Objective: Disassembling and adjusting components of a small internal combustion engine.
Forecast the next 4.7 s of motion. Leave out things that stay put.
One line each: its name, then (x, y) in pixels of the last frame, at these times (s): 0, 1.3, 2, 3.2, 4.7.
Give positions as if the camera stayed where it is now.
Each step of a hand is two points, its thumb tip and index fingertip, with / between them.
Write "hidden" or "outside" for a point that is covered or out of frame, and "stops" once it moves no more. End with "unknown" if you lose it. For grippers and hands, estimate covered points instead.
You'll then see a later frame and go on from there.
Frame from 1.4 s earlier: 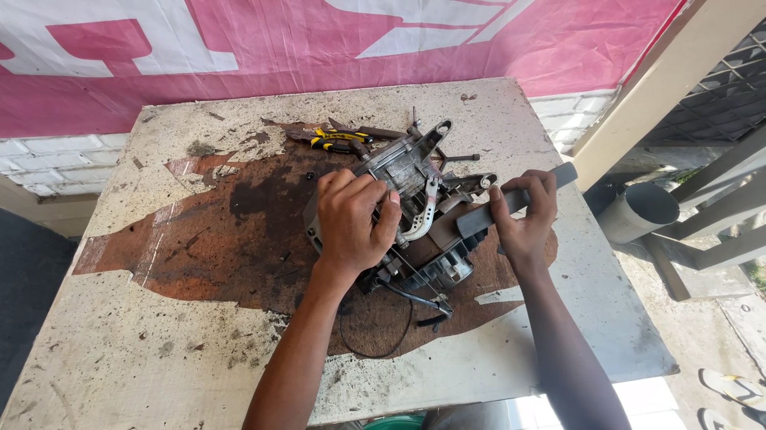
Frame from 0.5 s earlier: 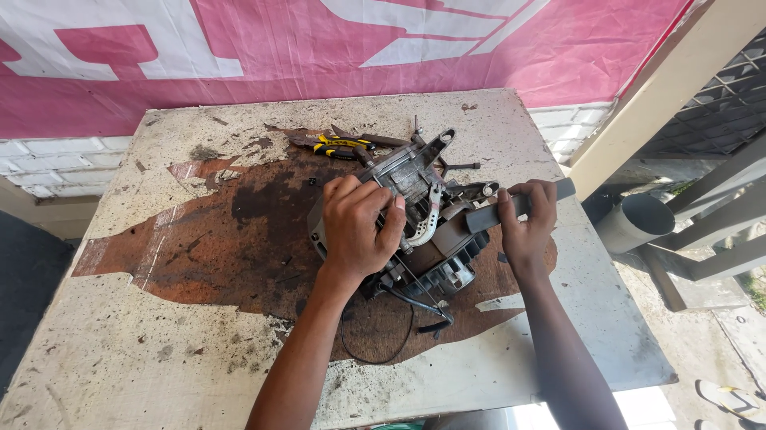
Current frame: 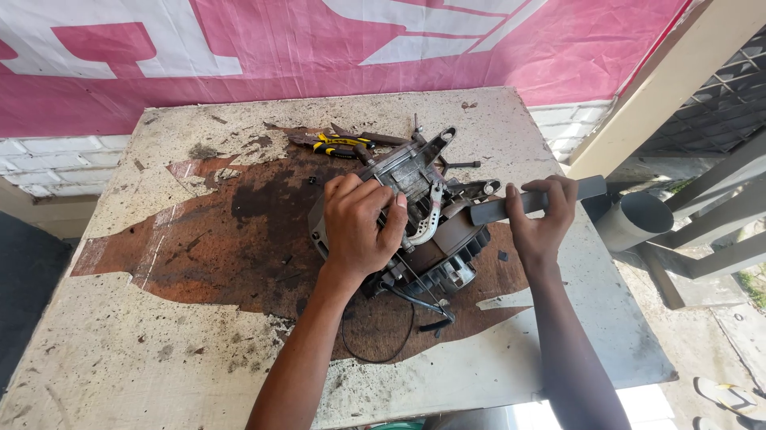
small engine block with rusty flywheel: (409, 222) (408, 223) (409, 224) (392, 200) (394, 205)
long flat dark metal file: (537, 199) (509, 221) (512, 218) (486, 276) (486, 276)
left hand: (399, 194)/(393, 214) (399, 194)/(392, 216) (399, 194)/(392, 216) (330, 225)/(337, 227) (425, 268)/(413, 264)
right hand: (511, 184)/(526, 187) (482, 210)/(494, 209) (490, 202)/(497, 206) (460, 225)/(453, 213) (458, 224)/(447, 225)

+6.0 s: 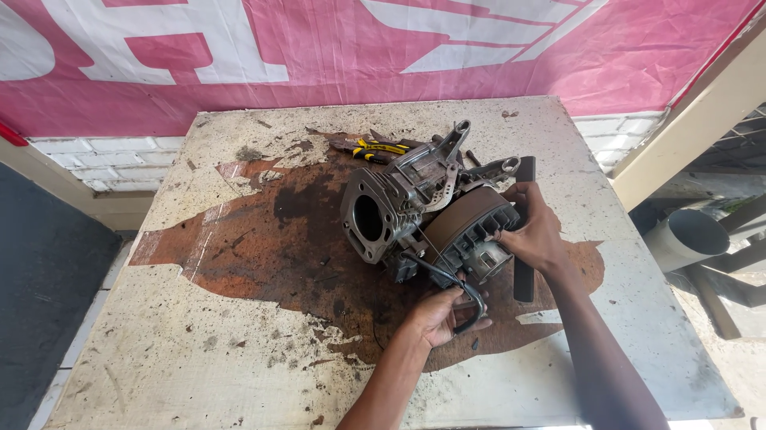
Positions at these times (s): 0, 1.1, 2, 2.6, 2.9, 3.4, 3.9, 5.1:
small engine block with rusty flywheel: (433, 209) (423, 207) (425, 205) (433, 211) (452, 228) (447, 225) stops
long flat dark metal file: (525, 229) (525, 229) (525, 229) (525, 229) (598, 216) (544, 235) (532, 214) (557, 237)
left hand: (462, 280)/(470, 290) (445, 256)/(434, 262) (412, 323)/(414, 308) (432, 221)/(409, 199) (434, 265)/(431, 228) (432, 255)/(432, 219) stops
right hand: (479, 229)/(502, 192) (494, 235)/(481, 237) (492, 230)/(492, 240) (493, 241)/(488, 234) (635, 182)/(600, 180) (512, 225)/(521, 222) (512, 201)/(515, 204) (539, 221)/(532, 226)

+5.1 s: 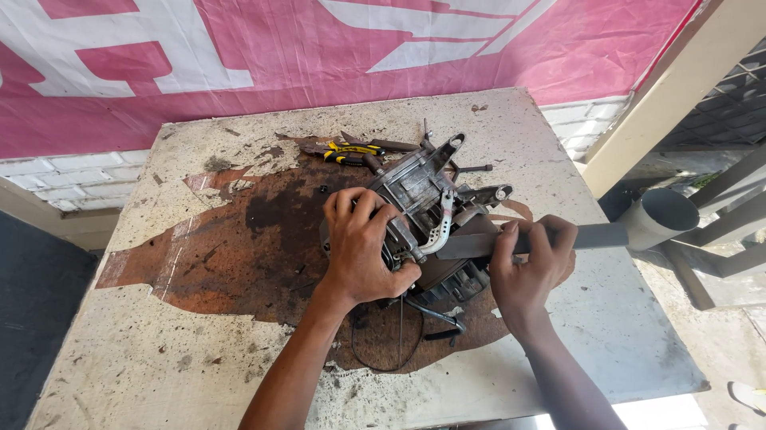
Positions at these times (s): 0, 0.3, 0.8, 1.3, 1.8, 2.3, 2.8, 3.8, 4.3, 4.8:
long flat dark metal file: (531, 241) (526, 265) (495, 292) (479, 298) (482, 299) (482, 305) (480, 303) (478, 301) (497, 310) (508, 269)
right hand: (514, 222)/(508, 228) (490, 269)/(508, 234) (487, 321)/(471, 276) (461, 309)/(443, 265) (462, 313)/(450, 266) (481, 330)/(465, 280) (477, 334)/(465, 284) (465, 317)/(455, 269) (501, 337)/(489, 291) (506, 294)/(503, 247)

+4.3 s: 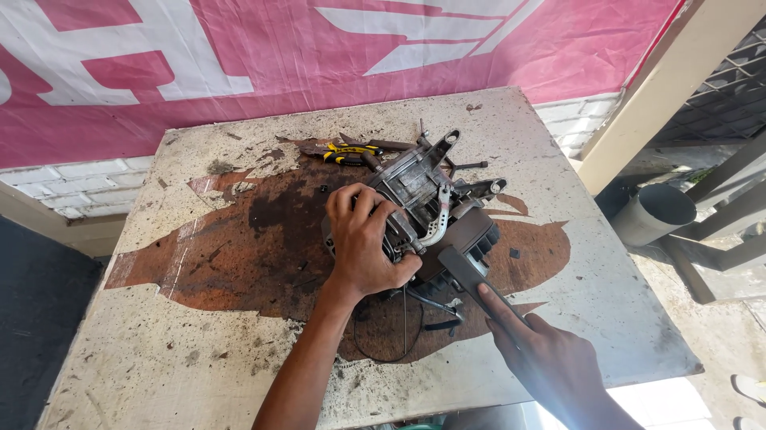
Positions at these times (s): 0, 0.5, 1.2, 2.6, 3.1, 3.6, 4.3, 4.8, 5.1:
long flat dark metal file: (493, 305) (503, 265) (515, 267) (547, 180) (541, 186) (540, 195) (521, 213) (543, 202) (509, 226)
left hand: (407, 251)/(399, 219) (408, 249)/(400, 220) (404, 256)/(403, 222) (430, 282)/(401, 216) (440, 248)/(403, 228) (406, 200)/(395, 226) (399, 204)/(399, 224) stops
right hand: (497, 330)/(485, 285) (501, 288)/(498, 243) (515, 298)/(511, 247) (499, 181)/(524, 187) (507, 174)/(521, 180) (517, 186)/(523, 193) (498, 198)/(504, 212) (524, 189)/(522, 199) (479, 217)/(484, 223)

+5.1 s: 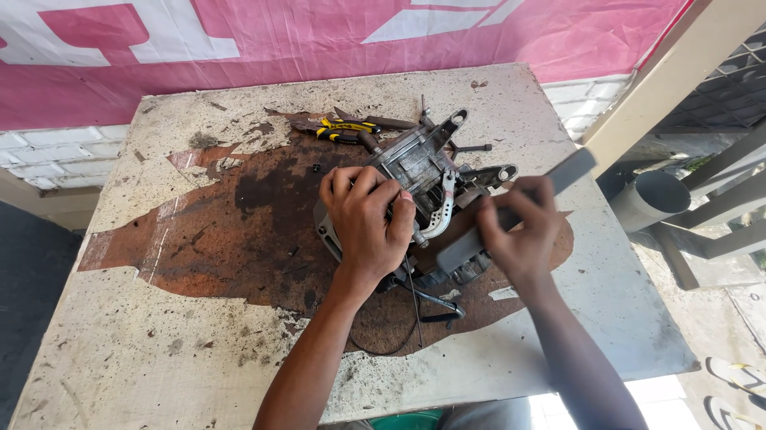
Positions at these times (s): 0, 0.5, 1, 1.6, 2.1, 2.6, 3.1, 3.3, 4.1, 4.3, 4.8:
small engine block with rusty flywheel: (421, 214) (422, 213) (420, 210) (423, 213) (421, 213) (424, 212) (422, 207) (415, 197) (408, 201) stops
long flat dark metal file: (517, 211) (527, 202) (560, 191) (519, 201) (572, 197) (535, 202) (602, 191) (565, 233) (503, 220) stops
left hand: (404, 185)/(403, 206) (403, 186)/(404, 203) (400, 186)/(403, 200) (406, 186)/(407, 201) (405, 188)/(406, 202) (404, 188)/(405, 204) (400, 178)/(398, 202) (383, 165)/(385, 189) (396, 302)/(392, 318) (416, 270)/(432, 267) (427, 240)/(418, 237)
right hand: (484, 201)/(489, 207) (500, 186)/(510, 184) (537, 170)/(543, 160) (493, 186)/(491, 178) (558, 178)/(563, 172) (514, 187)/(518, 183) (577, 185)/(577, 172) (548, 212)/(539, 205) (450, 234)/(484, 178) (445, 226)/(482, 184) (453, 216)/(479, 189)

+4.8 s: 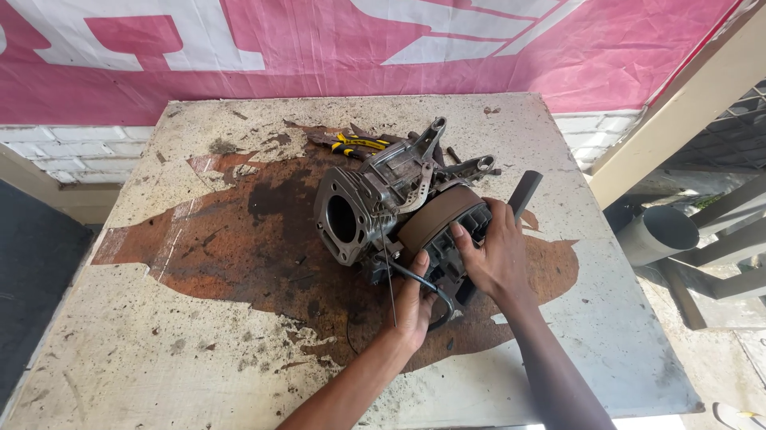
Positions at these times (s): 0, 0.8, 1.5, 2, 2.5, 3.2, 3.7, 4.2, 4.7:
small engine block with rusty flywheel: (409, 208) (400, 206) (432, 218) (430, 216) (417, 222) (420, 224) (426, 224) stops
long flat dark metal file: (498, 235) (528, 229) (548, 220) (558, 216) (531, 215) (536, 204) (510, 226) (514, 224) (538, 216)
left hand: (428, 249)/(420, 247) (319, 264)/(340, 252) (408, 196)/(400, 217) (409, 194)/(401, 218) (411, 212)/(398, 227) (410, 202)/(401, 225) (411, 198)/(401, 229) (421, 193)/(407, 225) (421, 189)/(408, 226)
right hand: (454, 226)/(481, 204) (529, 191)/(529, 186) (578, 201)/(543, 207) (531, 197)/(543, 203) (494, 209)/(508, 208) (494, 206)/(509, 199) (460, 235)/(481, 222) (466, 230)/(485, 218) (498, 212)/(512, 205)

